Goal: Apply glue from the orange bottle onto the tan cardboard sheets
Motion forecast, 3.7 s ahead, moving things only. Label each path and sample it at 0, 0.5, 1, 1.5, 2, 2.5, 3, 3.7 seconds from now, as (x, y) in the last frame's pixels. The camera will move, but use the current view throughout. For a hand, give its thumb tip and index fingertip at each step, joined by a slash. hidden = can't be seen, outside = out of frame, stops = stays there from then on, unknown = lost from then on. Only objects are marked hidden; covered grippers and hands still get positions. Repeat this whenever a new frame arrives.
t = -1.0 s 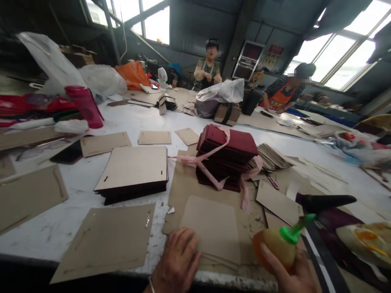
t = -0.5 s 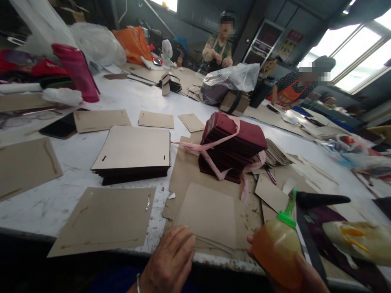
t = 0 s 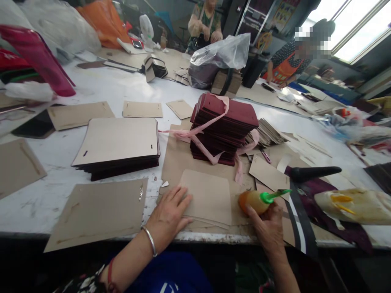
orange glue bottle with green nozzle: (254, 203) (258, 204) (271, 210) stops
small stack of tan cardboard sheets: (205, 198) (210, 196) (200, 183) (207, 198) (201, 203) (203, 192) (209, 204) (204, 203)
left hand: (187, 216)/(191, 196) (194, 214)/(195, 199) (185, 182)/(175, 193) (173, 178)/(175, 178) (180, 194)/(175, 186) (180, 192)/(178, 184) (184, 203)/(182, 193) (188, 193)/(188, 195)
right hand: (250, 204)/(267, 197) (253, 214)/(268, 200) (260, 224)/(260, 210) (243, 200)/(233, 196) (237, 204)/(234, 194) (232, 208)/(234, 193) (253, 186)/(247, 192) (235, 197)/(237, 186)

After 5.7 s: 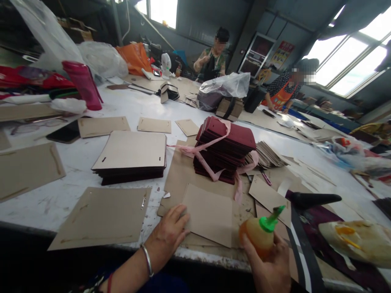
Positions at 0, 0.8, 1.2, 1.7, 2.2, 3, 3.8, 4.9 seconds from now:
orange glue bottle with green nozzle: hidden (217, 207) (210, 195) (204, 188) (202, 185) (202, 191) hidden (259, 235)
left hand: (183, 227)/(190, 219) (178, 236)/(188, 226) (178, 233)/(187, 225) (179, 233)/(187, 225) (177, 231)/(187, 225) (177, 234)/(187, 226) stops

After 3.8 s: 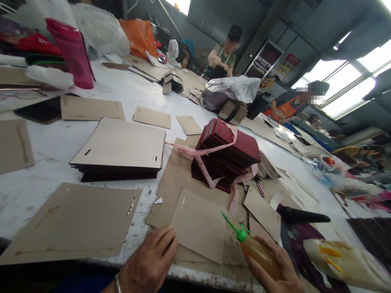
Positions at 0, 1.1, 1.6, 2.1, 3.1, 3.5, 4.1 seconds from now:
orange glue bottle with green nozzle: hidden (257, 259) (239, 267) (217, 276) hidden hidden (228, 265)
left hand: (167, 251)/(181, 241) (170, 251)/(182, 242) (167, 252)/(181, 242) (162, 255)/(174, 246) (163, 255)/(175, 248) (163, 257)/(176, 250) (163, 259)/(175, 250)

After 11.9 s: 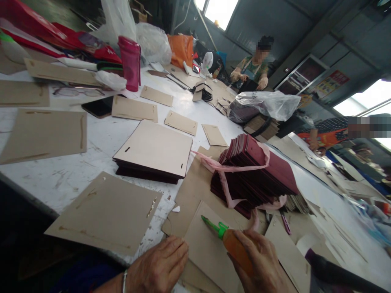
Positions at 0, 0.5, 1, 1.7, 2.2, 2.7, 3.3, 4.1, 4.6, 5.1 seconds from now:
orange glue bottle with green nozzle: (239, 248) (237, 254) outside outside outside outside outside outside outside outside
left hand: (181, 265)/(191, 257) (180, 263)/(191, 256) (180, 267)/(194, 261) (182, 269)/(195, 262) (182, 270)/(195, 263) (176, 267)/(189, 260) (173, 265)/(186, 257) (174, 267)/(188, 260) (173, 267)/(188, 261) (174, 272)/(187, 263)
right hand: (236, 252)/(236, 233) (236, 260)/(237, 240) outside outside/(284, 292) outside/(299, 283) unknown

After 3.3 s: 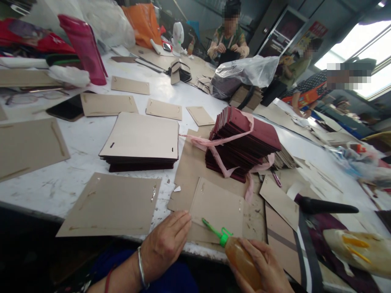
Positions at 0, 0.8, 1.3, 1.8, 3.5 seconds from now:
orange glue bottle with green nozzle: (242, 260) (246, 266) (248, 269) (229, 251) (263, 230)

